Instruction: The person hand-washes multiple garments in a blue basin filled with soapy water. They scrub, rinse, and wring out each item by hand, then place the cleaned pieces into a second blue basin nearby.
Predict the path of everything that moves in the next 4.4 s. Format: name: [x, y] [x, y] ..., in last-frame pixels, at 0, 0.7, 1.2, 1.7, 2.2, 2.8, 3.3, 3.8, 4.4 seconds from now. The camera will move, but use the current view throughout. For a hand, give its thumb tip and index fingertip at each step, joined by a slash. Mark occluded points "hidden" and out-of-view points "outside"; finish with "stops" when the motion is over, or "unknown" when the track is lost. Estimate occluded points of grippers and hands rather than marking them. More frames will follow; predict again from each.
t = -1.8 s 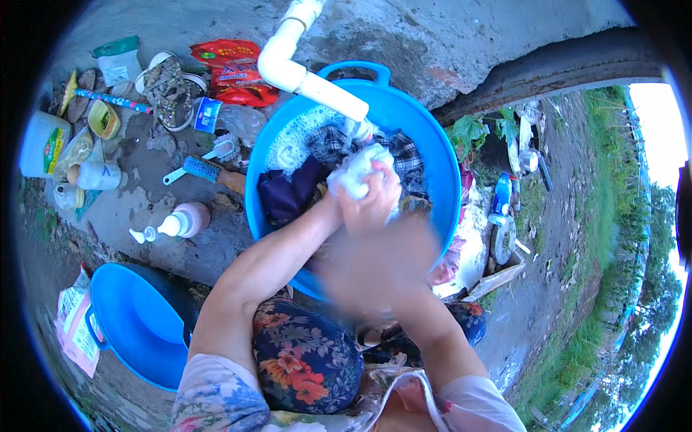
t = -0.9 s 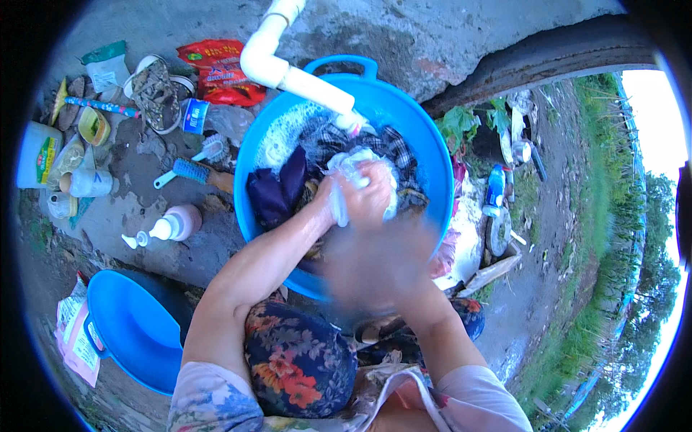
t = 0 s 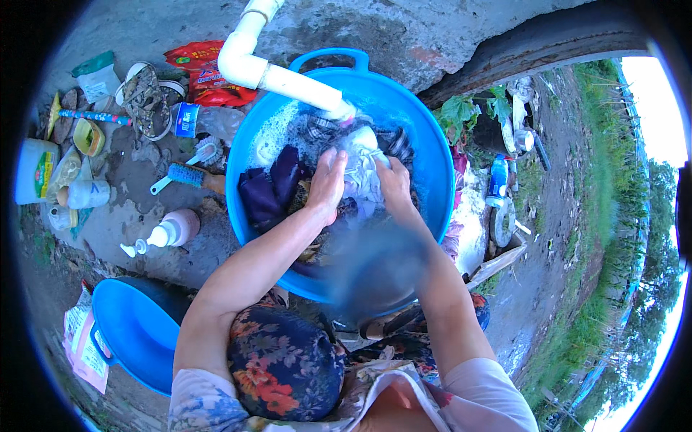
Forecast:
white garment with colorful print: [361, 171] [373, 167] [463, 133] [376, 158] [399, 158] [370, 174] [331, 163] [355, 146] [337, 155]
left hand: [338, 151]/[336, 155] [332, 146]/[321, 135] [399, 187]/[394, 130] [331, 152]/[339, 139] [406, 146]/[409, 127] [345, 188]/[363, 159] [339, 138]/[345, 145] [347, 110]/[380, 112] [349, 158]/[366, 162]
right hand: [372, 164]/[379, 161] [432, 163]/[436, 170] [578, 100]/[566, 91] [401, 171]/[416, 151] [405, 180]/[416, 140] [393, 185]/[399, 154] [359, 176]/[367, 171] [381, 178]/[374, 176] [359, 157]/[365, 159]

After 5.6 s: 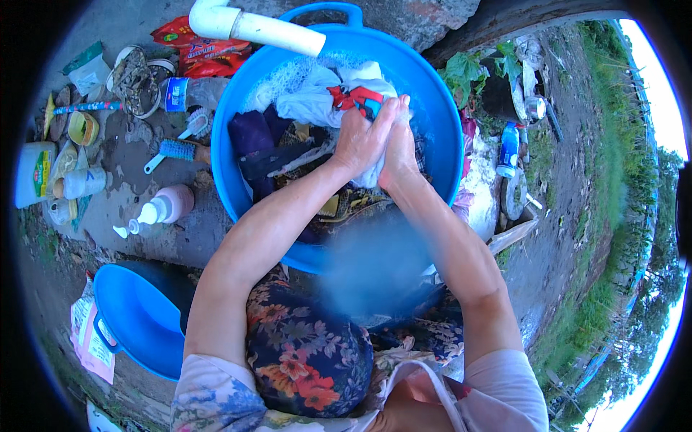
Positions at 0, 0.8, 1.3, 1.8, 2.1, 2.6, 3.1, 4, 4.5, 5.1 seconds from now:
white garment with colorful print: [344, 108] [374, 129] [362, 112] [377, 129] [356, 135] [369, 118] [322, 108] [404, 112] [406, 84] [354, 97]
left hand: [395, 105]/[393, 112] [376, 138]/[366, 121] [366, 106]/[386, 109] [394, 157]/[384, 142] [312, 99]/[293, 95] [351, 115]/[373, 152] [334, 106]/[356, 113] [357, 134]/[358, 105] [447, 36]/[441, 37] [346, 117]/[350, 114]
right hand: [406, 100]/[370, 106] [397, 122]/[404, 111] [348, 146]/[368, 135] [425, 101]/[399, 107] [420, 109]/[423, 101] [410, 130]/[408, 111] [339, 146]/[346, 142] [465, 116]/[470, 100] [476, 164]/[480, 139] [469, 219]/[473, 199]

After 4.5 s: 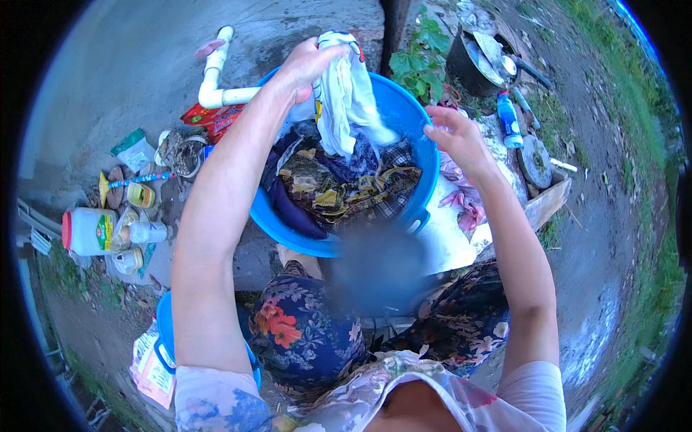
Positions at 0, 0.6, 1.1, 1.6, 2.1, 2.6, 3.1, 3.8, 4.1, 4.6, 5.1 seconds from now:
white garment with colorful print: [344, 95] [331, 125] [323, 94] [338, 112] [345, 51] [349, 119] [368, 133] [371, 140] [354, 128] [396, 141] [403, 168]
left hand: [349, 49]/[352, 51] [337, 143]/[341, 140] [324, 36]/[303, 33] [340, 86]/[341, 78] outside [308, 100]/[343, 98] [344, 144]/[371, 132] [372, 166]/[351, 136] [306, 128]/[349, 122] [391, 134]/[383, 132] [421, 193]/[418, 192]
right hand: [427, 128]/[430, 110] [444, 178]/[446, 161] [459, 162]/[463, 147] [414, 160]/[418, 132] [340, 95]/[353, 73] [342, 97]/[336, 82] [404, 91]/[379, 96] [344, 143]/[349, 125] [353, 140]/[354, 115] [393, 115]/[376, 117] [382, 151]/[381, 148]

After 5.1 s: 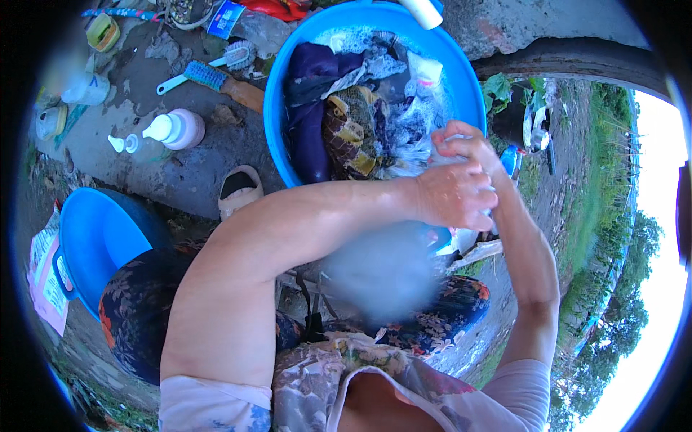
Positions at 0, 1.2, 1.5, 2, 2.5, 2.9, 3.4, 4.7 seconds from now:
white garment with colorful print: [454, 178] [129, 240] stops
small dark purple garment with lavender trim: hidden [520, 120] [412, 119] [422, 113] [419, 93] [413, 94] [444, 100] [418, 99]
right hand: [443, 147]/[441, 143] [559, 90]/[544, 81] [407, 131]/[414, 118] [428, 115]/[431, 113] [421, 91]/[422, 94] [423, 91]/[421, 93] [460, 102]/[445, 85] [426, 109]/[427, 94]

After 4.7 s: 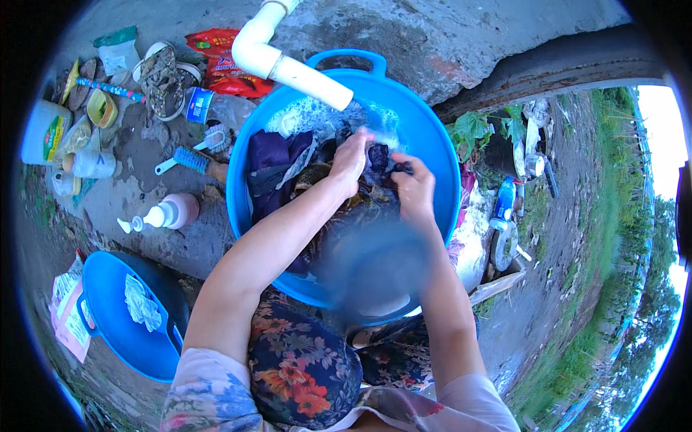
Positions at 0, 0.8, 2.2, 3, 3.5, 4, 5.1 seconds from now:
small dark purple garment with lavender trim: [382, 164] [431, 163] [409, 170] [402, 184] [413, 146] [400, 192] [426, 210]
left hand: [363, 130]/[376, 137] [436, 187]/[442, 153] [432, 210]/[427, 184] [408, 135]/[406, 127] [395, 162]/[405, 142] [413, 174]/[427, 173] [397, 192]/[388, 190]
right hand: [391, 173]/[393, 156] [470, 147]/[423, 133] [469, 152]/[423, 131] [414, 162]/[423, 162] [455, 129]/[449, 127] [413, 186]/[414, 162] [409, 239]/[469, 191]

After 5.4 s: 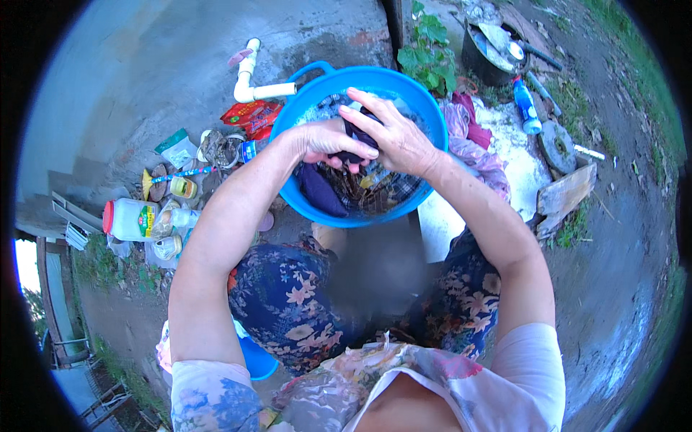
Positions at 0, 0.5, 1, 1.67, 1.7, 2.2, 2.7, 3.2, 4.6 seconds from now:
small dark purple garment with lavender trim: [357, 138] [374, 131] [201, 248] [239, 329] [241, 332] hidden hidden hidden hidden
brown and yellow patterned garment: [368, 184] [368, 184] [368, 184] [382, 73] [381, 76] [381, 156] [407, 121] [382, 180] [418, 174]
left hand: [376, 157]/[367, 155] [364, 144]/[354, 134] [206, 273]/[198, 257] [333, 149]/[317, 112] [339, 144]/[328, 115] [361, 181]/[368, 159] [354, 148]/[355, 132] [364, 193]/[358, 169] [330, 161]/[329, 151]
right hand: [366, 147]/[340, 109] [379, 136]/[380, 119] [361, 159]/[355, 139] [354, 13]/[352, 12] [360, 18]/[359, 16] [383, 175]/[382, 165] [385, 93]/[386, 83] [369, 177]/[374, 173] [367, 187]/[371, 181]

